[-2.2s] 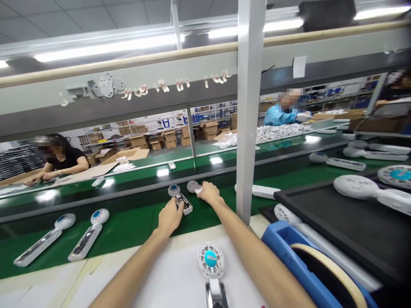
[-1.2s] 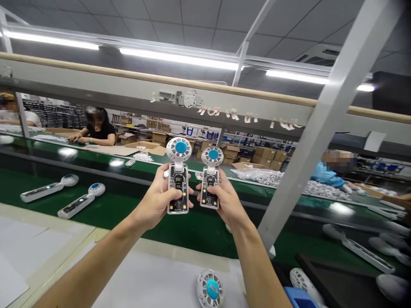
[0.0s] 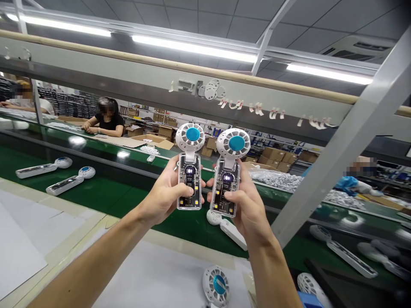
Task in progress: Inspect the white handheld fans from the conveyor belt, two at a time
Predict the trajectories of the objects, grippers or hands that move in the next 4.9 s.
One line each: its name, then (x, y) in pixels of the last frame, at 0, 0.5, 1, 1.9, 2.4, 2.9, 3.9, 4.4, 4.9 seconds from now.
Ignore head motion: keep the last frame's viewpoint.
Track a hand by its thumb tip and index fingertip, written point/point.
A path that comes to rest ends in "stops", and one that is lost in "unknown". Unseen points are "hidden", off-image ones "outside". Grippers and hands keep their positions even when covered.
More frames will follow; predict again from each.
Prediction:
white handheld fan: hidden (188, 168) (177, 170) (172, 175) (140, 180) (127, 169) (172, 204) (156, 200) (156, 200)
white handheld fan: (229, 172) (230, 172) (227, 173) (232, 172) (249, 183) (273, 199) (208, 217) stops
white handheld fan: (228, 228) (228, 228) (228, 228) (228, 228) (228, 228) (228, 228) (228, 228) (146, 196) (159, 183)
white handheld fan: (342, 251) (342, 251) (342, 251) (342, 251) (342, 251) (342, 251) (342, 251) (253, 222) (233, 214)
left hand: (199, 188)/(192, 159) (197, 187)/(194, 162) (195, 186)/(193, 162) (201, 180)/(194, 167) (177, 171)/(173, 170) (160, 154)/(154, 160) (169, 196)/(166, 196) (153, 196)/(146, 194) unknown

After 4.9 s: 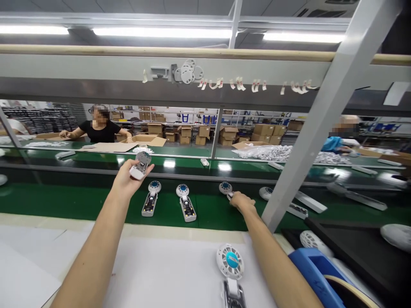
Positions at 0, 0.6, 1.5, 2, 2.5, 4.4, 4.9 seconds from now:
white handheld fan: (143, 187) (153, 162) (173, 161) (169, 161) (161, 160) (82, 170) (152, 198)
white handheld fan: (232, 195) (199, 162) (217, 154) (209, 158) (209, 158) hidden (220, 201)
right hand: (228, 198)/(233, 198) (212, 168)/(208, 162) (215, 173)/(217, 144) (210, 177)/(210, 148) (210, 177)/(210, 147) unknown

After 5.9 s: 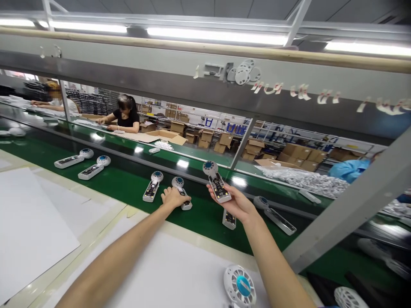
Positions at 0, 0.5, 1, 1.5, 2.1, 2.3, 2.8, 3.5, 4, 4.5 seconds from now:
white handheld fan: (182, 193) (199, 171) (218, 153) (224, 154) (222, 153) (222, 153) (218, 150) (222, 153) (223, 154) (221, 157)
white handheld fan: (216, 181) hidden (272, 167) (273, 165) (268, 166) stops
left hand: (191, 199)/(178, 191) (200, 173)/(195, 168) (220, 172)/(207, 144) (224, 176)/(209, 145) (221, 174)/(206, 144) (218, 180)/(204, 144) (219, 176)/(203, 143) (219, 175)/(205, 145) (222, 177)/(207, 147) (225, 172)/(207, 151)
right hand: (221, 186)/(215, 181) (232, 178)/(226, 172) (242, 181)/(248, 152) (242, 181)/(252, 148) (238, 182)/(248, 150) (245, 184)/(247, 152) (238, 189)/(246, 154) (242, 185)/(245, 154) (243, 185)/(246, 154) (247, 181)/(249, 155)

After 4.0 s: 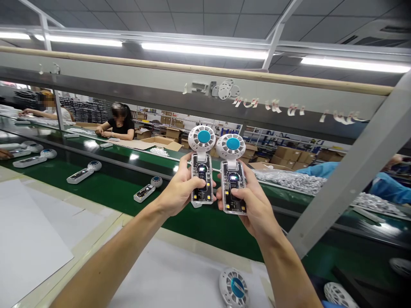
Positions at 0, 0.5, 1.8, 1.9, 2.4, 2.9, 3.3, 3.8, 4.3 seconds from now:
white handheld fan: (202, 163) (199, 166) (172, 201) (174, 201) (168, 201) stops
white handheld fan: (233, 173) (234, 173) (217, 209) (213, 214) (207, 214) stops
white handheld fan: (161, 184) (161, 184) (161, 184) (161, 184) (153, 179) (166, 169) (188, 154) (216, 161) (209, 158)
white handheld fan: (352, 255) (352, 255) (352, 255) (296, 236) (226, 213) (231, 211) (311, 188) (285, 172) (255, 169)
left hand: (211, 182)/(198, 154) (213, 177)/(198, 158) (190, 196)/(187, 192) (186, 195)/(183, 193) (165, 184)/(159, 180) unknown
right hand: (230, 188)/(234, 160) (234, 184)/(236, 161) (215, 202)/(218, 201) (211, 207)/(214, 206) (222, 215)/(226, 214) (214, 211)/(217, 213) (236, 183)/(232, 180) (243, 184)/(245, 159) (236, 184)/(241, 158)

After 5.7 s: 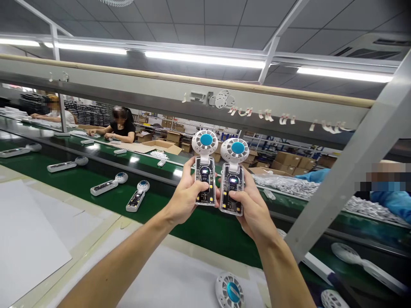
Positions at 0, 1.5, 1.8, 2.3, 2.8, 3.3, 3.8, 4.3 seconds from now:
white handheld fan: (205, 167) (174, 191) (175, 202) (157, 199) stops
white handheld fan: (232, 175) (202, 218) (193, 213) stops
white handheld fan: hidden hidden hidden (209, 220) (188, 182) (178, 170) (190, 164) (199, 167)
white handheld fan: (311, 261) (311, 261) (311, 261) (311, 261) (226, 228) (219, 215) (227, 179) (225, 176)
left hand: (211, 182)/(200, 157) (184, 186)/(180, 184) (179, 195)/(175, 192) (187, 200)/(184, 197) (192, 183)/(192, 182) (180, 168)/(181, 168) (196, 177)/(191, 159) (204, 187)/(199, 159)
right hand: (228, 189)/(233, 163) (195, 209)/(199, 211) (203, 212)/(207, 216) (204, 219)/(208, 218) (214, 214)/(216, 202) (217, 213)/(220, 216) (222, 188)/(224, 177) (221, 190)/(222, 172)

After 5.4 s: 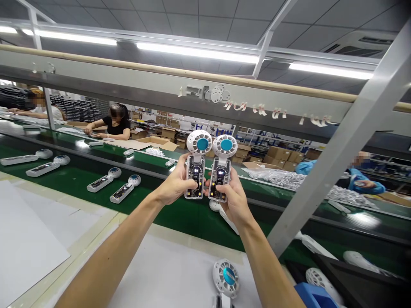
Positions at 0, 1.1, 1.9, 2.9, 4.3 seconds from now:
white handheld fan: (196, 164) (197, 165) (197, 166) (186, 172) (164, 161)
white handheld fan: (222, 168) (219, 169) (220, 169) (220, 169) (222, 184)
left hand: (201, 186)/(196, 156) (202, 183)/(197, 159) (201, 184)/(196, 159) (198, 167)/(191, 164) (175, 162)/(172, 163)
right hand: (215, 184)/(222, 162) (216, 183)/(219, 164) (216, 182)/(220, 164) (216, 182)/(220, 164) (202, 189)/(208, 182)

